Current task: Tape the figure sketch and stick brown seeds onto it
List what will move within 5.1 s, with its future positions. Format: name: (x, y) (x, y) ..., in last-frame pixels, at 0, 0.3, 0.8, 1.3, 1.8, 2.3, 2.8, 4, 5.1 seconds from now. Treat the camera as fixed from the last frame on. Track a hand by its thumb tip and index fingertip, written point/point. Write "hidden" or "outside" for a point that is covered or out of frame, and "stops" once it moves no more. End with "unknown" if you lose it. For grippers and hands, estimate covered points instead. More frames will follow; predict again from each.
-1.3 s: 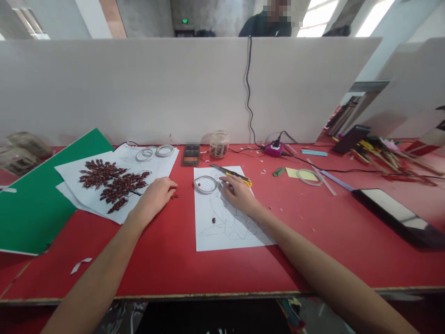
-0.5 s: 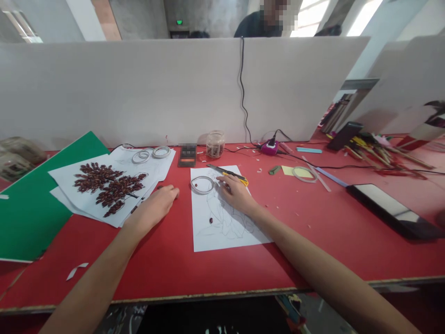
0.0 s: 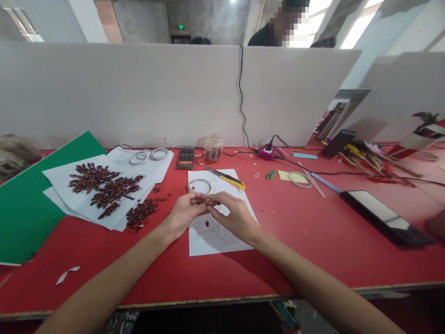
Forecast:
brown seed: (206, 202) (207, 204) (208, 220) (209, 222) (209, 221) (209, 221) (209, 222) hidden (209, 224)
left hand: (212, 203)/(208, 199) (210, 201)/(205, 198) (203, 223)/(208, 213) (204, 224)/(209, 218) (207, 222)/(211, 226) (206, 223)/(211, 224) (207, 224)/(210, 228) (203, 237)/(215, 226) (153, 197)/(156, 200)
right hand: (211, 206)/(204, 199) (210, 207)/(206, 204) (212, 220)/(210, 220) (213, 219)/(209, 217) (211, 223)/(209, 225) (211, 222)/(209, 224) (210, 222)/(213, 228) (221, 219)/(209, 204) (220, 216)/(210, 204)

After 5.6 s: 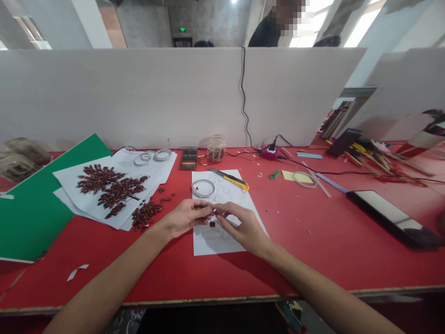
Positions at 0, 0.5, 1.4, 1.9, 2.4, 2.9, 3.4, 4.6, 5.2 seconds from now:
brown seed: (213, 210) (215, 215) (217, 221) (216, 222) stops
brown seed: hidden hidden hidden hidden hidden hidden hidden (215, 211) (224, 214)
left hand: (216, 209)/(216, 210) (218, 214)/(219, 217) (214, 225)/(217, 222) (213, 225)/(216, 224) (214, 225)/(213, 225) (213, 224)/(214, 225) (195, 199)/(199, 200) (218, 210)/(214, 200) (214, 205)/(213, 201)
right hand: (220, 216)/(212, 208) (218, 215)/(213, 210) (222, 220)/(217, 222) (221, 222)/(214, 224) (218, 225)/(216, 228) (223, 229)/(215, 232) (225, 211)/(218, 217) (220, 215)/(214, 210) (227, 218)/(222, 215)

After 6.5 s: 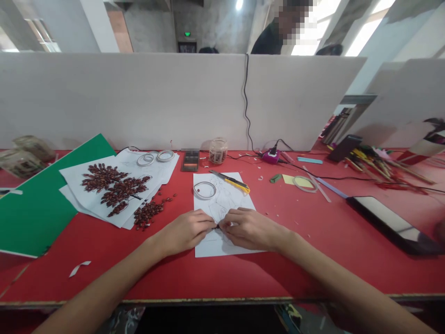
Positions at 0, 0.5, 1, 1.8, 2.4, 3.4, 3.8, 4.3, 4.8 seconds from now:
brown seed: hidden hidden (173, 188) (214, 220) (213, 232) stops
left hand: (210, 231)/(221, 231) (159, 188)/(165, 190) (175, 191)/(177, 193) (219, 220)/(213, 224) (200, 214)/(202, 221) (206, 234)/(211, 219) (215, 246)/(214, 215) unknown
right hand: (228, 232)/(223, 236) (229, 212)/(223, 213) (231, 208)/(225, 210) (217, 222)/(214, 221) (216, 234)/(212, 233) (223, 238)/(213, 234) stops

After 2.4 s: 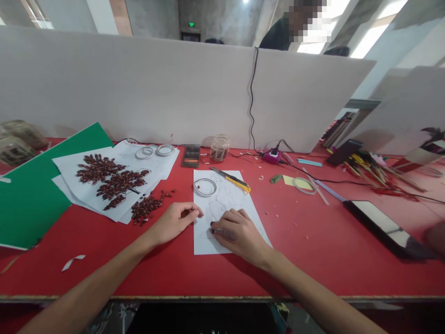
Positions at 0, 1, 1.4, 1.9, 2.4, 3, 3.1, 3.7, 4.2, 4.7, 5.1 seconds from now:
left hand: (201, 211)/(202, 218) (206, 231)/(211, 216) (215, 243)/(214, 212) unknown
right hand: (216, 232)/(212, 231) (223, 236)/(213, 232) (222, 238)/(214, 234) (222, 237)/(215, 234) (220, 238)/(214, 233) (220, 238)/(213, 232) (219, 239)/(212, 231) (223, 235)/(213, 227) (227, 218)/(219, 208) stops

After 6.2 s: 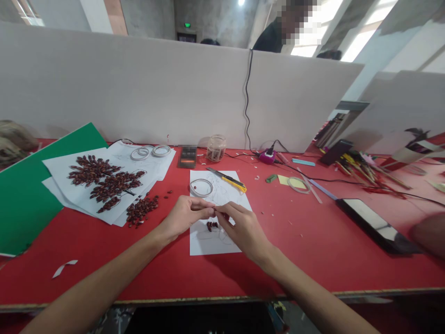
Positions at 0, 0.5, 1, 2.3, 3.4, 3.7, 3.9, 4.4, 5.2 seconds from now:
brown seed: (214, 210) (214, 217) (215, 220) (213, 231) stops
left hand: (219, 210)/(217, 207) (218, 218)/(216, 223) (217, 221)/(218, 224) (200, 208)/(201, 214) (213, 244)/(218, 215) (213, 244)/(219, 215) (213, 243)/(219, 215) (204, 235)/(216, 227) (207, 238)/(219, 232)
right hand: (218, 212)/(215, 216) (219, 221)/(209, 216) (219, 223)/(213, 217) (218, 231)/(212, 226) (216, 231)/(215, 232) (216, 231)/(216, 234) (217, 234)/(214, 234) (220, 235)/(216, 237) (228, 215)/(220, 213)

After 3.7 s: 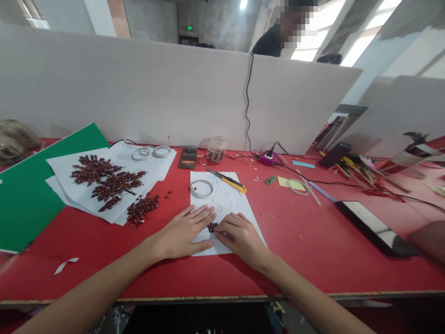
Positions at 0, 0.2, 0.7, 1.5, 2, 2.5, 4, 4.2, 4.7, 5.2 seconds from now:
left hand: (213, 244)/(218, 215) (212, 243)/(218, 215) (204, 235)/(216, 227) (207, 238)/(218, 232) (196, 211)/(202, 206) (164, 196)/(165, 201) (200, 204)/(203, 208) (203, 221)/(212, 219) (205, 234)/(215, 229) (208, 237)/(221, 232)
right hand: (216, 231)/(216, 234) (216, 233)/(214, 234) (219, 235)/(215, 237) (228, 215)/(220, 213) (229, 214)/(221, 213) (229, 213)/(222, 213) (224, 230)/(215, 227) (221, 234)/(213, 231) (227, 235)/(217, 226) (230, 235)/(221, 215)

